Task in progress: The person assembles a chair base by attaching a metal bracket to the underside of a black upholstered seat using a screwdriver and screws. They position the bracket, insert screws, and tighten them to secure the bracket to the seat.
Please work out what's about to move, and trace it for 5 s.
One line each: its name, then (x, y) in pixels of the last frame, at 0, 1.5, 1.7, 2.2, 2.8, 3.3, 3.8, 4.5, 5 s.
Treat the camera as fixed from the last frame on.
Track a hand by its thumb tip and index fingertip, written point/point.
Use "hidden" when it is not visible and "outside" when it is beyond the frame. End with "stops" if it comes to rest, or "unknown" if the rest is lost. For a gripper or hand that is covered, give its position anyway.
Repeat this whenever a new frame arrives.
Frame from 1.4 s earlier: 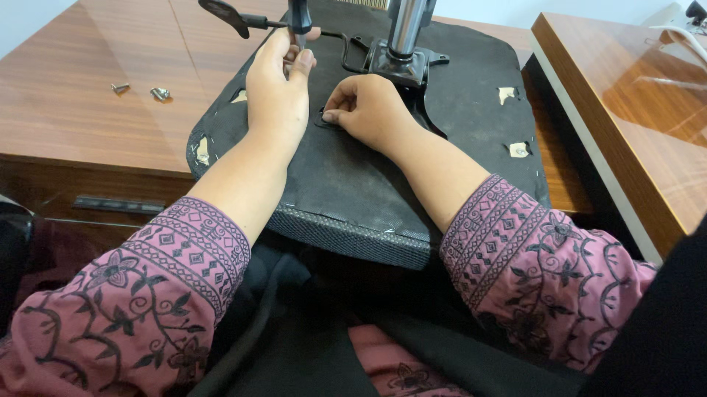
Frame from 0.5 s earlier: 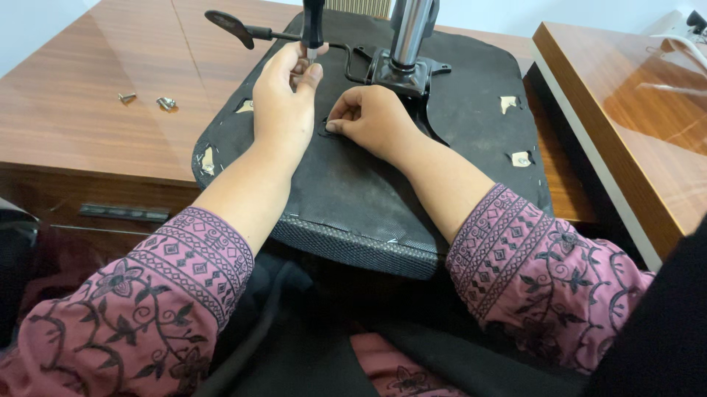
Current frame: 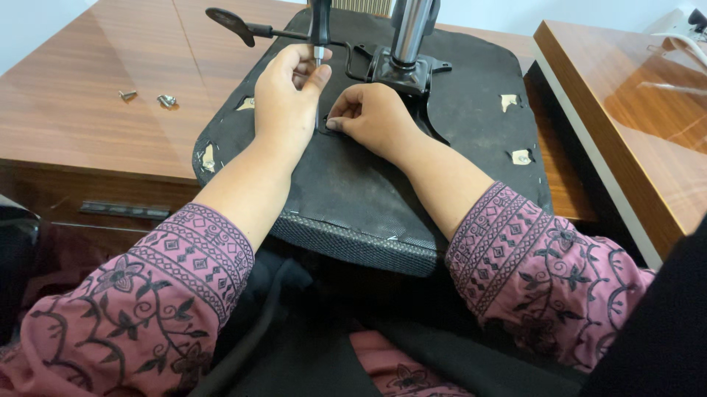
black-handled screwdriver: (319, 52) (316, 51) (316, 49) (327, 54) (322, 52) (320, 53) (326, 52) (339, 44) (344, 46)
silver screw: (165, 100) (165, 100) (165, 100) (165, 100) (165, 100) (165, 100) (165, 100) (165, 100) (146, 103)
left hand: (327, 68)/(325, 54) (328, 66)/(322, 48) (328, 66)/(322, 47) (343, 72)/(329, 55) (334, 67)/(328, 55) (332, 70)/(332, 58) (335, 71)/(331, 53) (148, 100)/(128, 73) (159, 105)/(139, 103)
right hand: (331, 126)/(336, 121) (332, 124)/(333, 119) (334, 127)/(336, 120) (326, 113)/(326, 105) (323, 112)/(331, 108) (317, 113)/(332, 112) (318, 107)/(327, 99) (322, 97)/(327, 97) (324, 96)/(327, 96)

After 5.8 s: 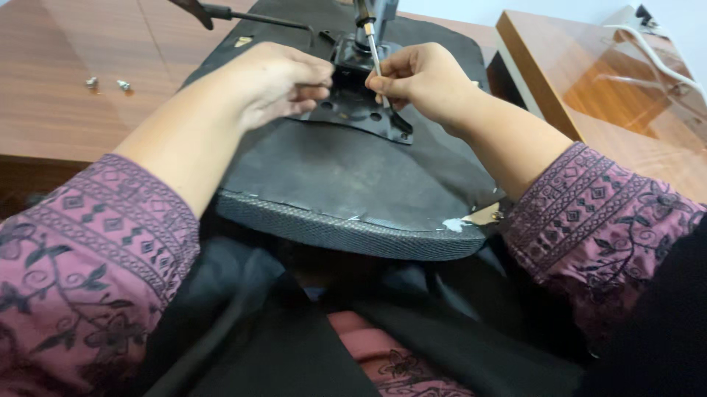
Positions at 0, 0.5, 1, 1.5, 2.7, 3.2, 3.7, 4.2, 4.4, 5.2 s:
black-handled screwdriver: (369, 29) (335, 57) (310, 50) (311, 46) (319, 47) (320, 48) (322, 46) (322, 49) (330, 48) (413, 36)
black metal bracket with cylinder and lever: (356, 79) (361, 72) (361, 71) (358, 69) (357, 66) (356, 67) (359, 67) (357, 68) (356, 58) (356, 58)
left hand: (326, 68)/(333, 71) (340, 61)/(352, 66) (316, 48)/(328, 53) (318, 47)/(331, 52) (323, 52)/(333, 55) (321, 52)/(332, 55) (323, 49)/(334, 53) (324, 50)/(334, 54) (331, 53)/(339, 57) (401, 104)/(394, 93)
right hand: (373, 82)/(371, 85) (396, 87)/(389, 98) (405, 123)/(400, 116) (401, 125)/(399, 117) (400, 124)/(389, 107) (402, 126)/(389, 108) (401, 126)/(389, 109) (400, 119)/(391, 111) (400, 95)/(397, 108) (410, 73)/(409, 75)

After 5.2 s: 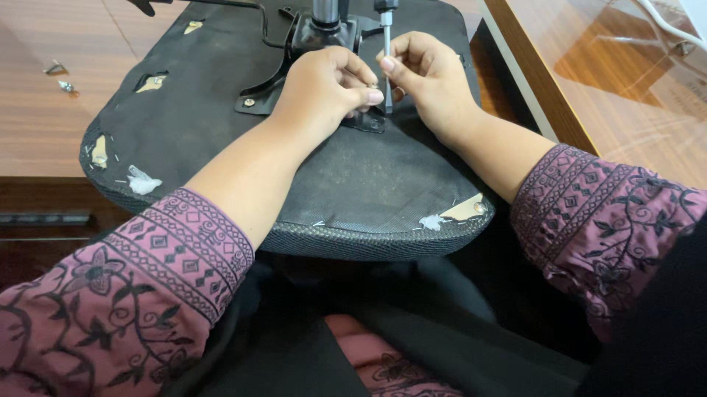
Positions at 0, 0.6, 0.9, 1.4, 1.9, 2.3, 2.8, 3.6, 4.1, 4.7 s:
black-handled screwdriver: (387, 22) (397, 20) (401, 19) (396, 24) (390, 20) (392, 17) (391, 19) (410, 17) stops
silver screw: (373, 90) (375, 112) (381, 113) (379, 112) (379, 119) (378, 117) (378, 114) (385, 118) (380, 118) (379, 118)
left hand: (378, 95)/(371, 83) (374, 117)/(375, 108) (379, 122)/(377, 109) (381, 118)/(373, 108) (386, 110)/(373, 108) (382, 107)/(372, 106) (378, 98)/(375, 102) (384, 127)/(385, 116) (386, 122)/(377, 104) (385, 122)/(375, 102)
right hand: (386, 62)/(385, 64) (390, 55)/(391, 57) (391, 56)/(395, 55) (384, 62)/(391, 59) (381, 65)/(388, 61) (381, 61)/(386, 59) (381, 61)/(386, 60) (396, 49)/(402, 50) stops

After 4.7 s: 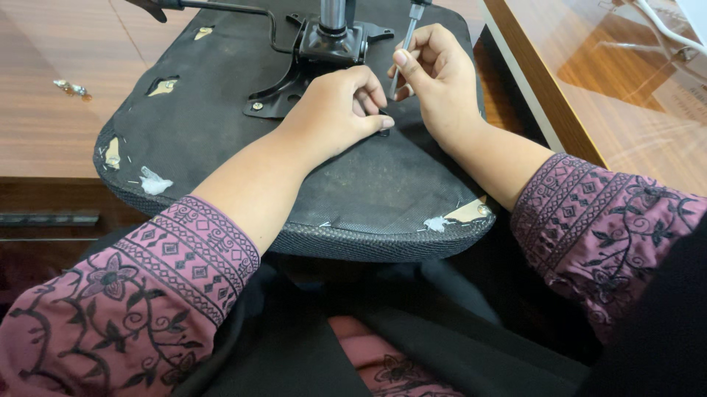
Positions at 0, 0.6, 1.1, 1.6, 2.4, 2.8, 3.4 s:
black-handled screwdriver: (414, 18) (406, 21) (399, 24) (394, 24) stops
left hand: (390, 126)/(380, 106) (364, 101)/(367, 81) (371, 76)/(369, 71) outside/(387, 9) outside outside/(396, 5) outside/(390, 14)
right hand: (399, 54)/(405, 55) (391, 60)/(394, 58) (387, 64)/(391, 62) (382, 67)/(389, 62) (375, 72)/(383, 65) (377, 69)/(383, 66) (378, 64)/(378, 65)

